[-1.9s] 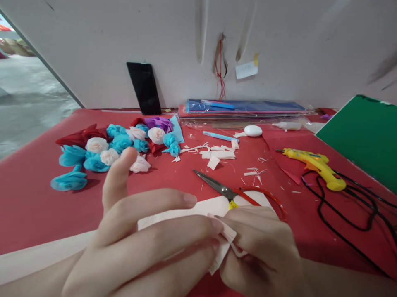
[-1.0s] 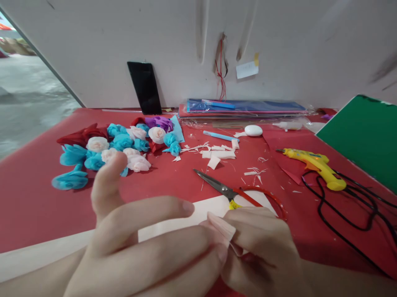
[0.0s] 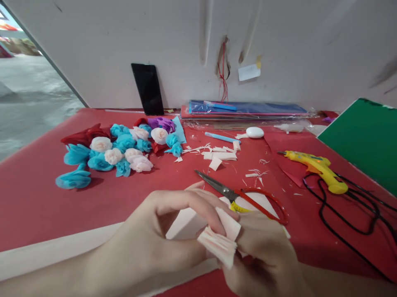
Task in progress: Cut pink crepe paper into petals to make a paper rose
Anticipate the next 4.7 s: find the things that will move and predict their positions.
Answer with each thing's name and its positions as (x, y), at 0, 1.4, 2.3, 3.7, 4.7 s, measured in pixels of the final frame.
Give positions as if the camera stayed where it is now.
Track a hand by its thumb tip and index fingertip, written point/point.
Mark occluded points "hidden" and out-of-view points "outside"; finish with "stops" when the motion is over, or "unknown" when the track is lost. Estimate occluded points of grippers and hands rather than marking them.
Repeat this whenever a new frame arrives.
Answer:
folded pink crepe paper piece: (221, 238) (214, 224) (212, 240) (210, 227) (204, 206)
left hand: (221, 252)/(230, 244) (210, 225)/(234, 230) (226, 251)/(259, 243) (223, 237)/(244, 236) (208, 212)/(222, 204)
right hand: (225, 241)/(246, 270) (213, 235)/(219, 271) (218, 241)/(221, 274) (208, 239)/(219, 279) (263, 219)/(242, 196)

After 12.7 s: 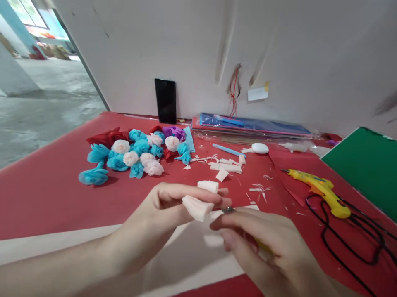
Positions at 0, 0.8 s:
folded pink crepe paper piece: (201, 202) (234, 226)
left hand: (213, 202)/(220, 199) (223, 230)/(272, 231)
right hand: (227, 230)/(218, 239) (247, 226)/(251, 270)

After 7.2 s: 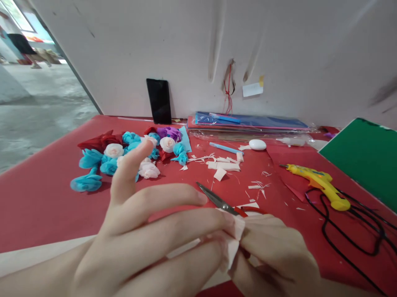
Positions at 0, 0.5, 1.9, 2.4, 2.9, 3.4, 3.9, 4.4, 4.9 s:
folded pink crepe paper piece: (233, 239) (230, 232) (229, 236) (226, 236) (225, 240) (219, 242) (217, 235) (217, 251) (216, 254)
right hand: (232, 245)/(259, 285) (230, 243)/(261, 283) (232, 235)/(235, 261) (225, 235)/(231, 266) (224, 238)/(236, 282) (217, 243)/(220, 270) (222, 240)/(224, 281) (223, 260)/(211, 272) (219, 243)/(224, 280)

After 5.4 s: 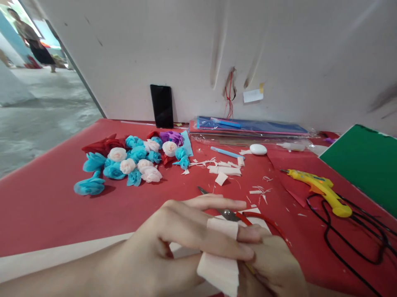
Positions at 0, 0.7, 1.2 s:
folded pink crepe paper piece: (220, 259) (217, 241) (206, 202)
left hand: (230, 271)/(280, 261) (227, 241)/(265, 242) (219, 208)/(232, 203)
right hand: (216, 252)/(213, 286) (224, 245)/(233, 282) (255, 225)/(251, 220)

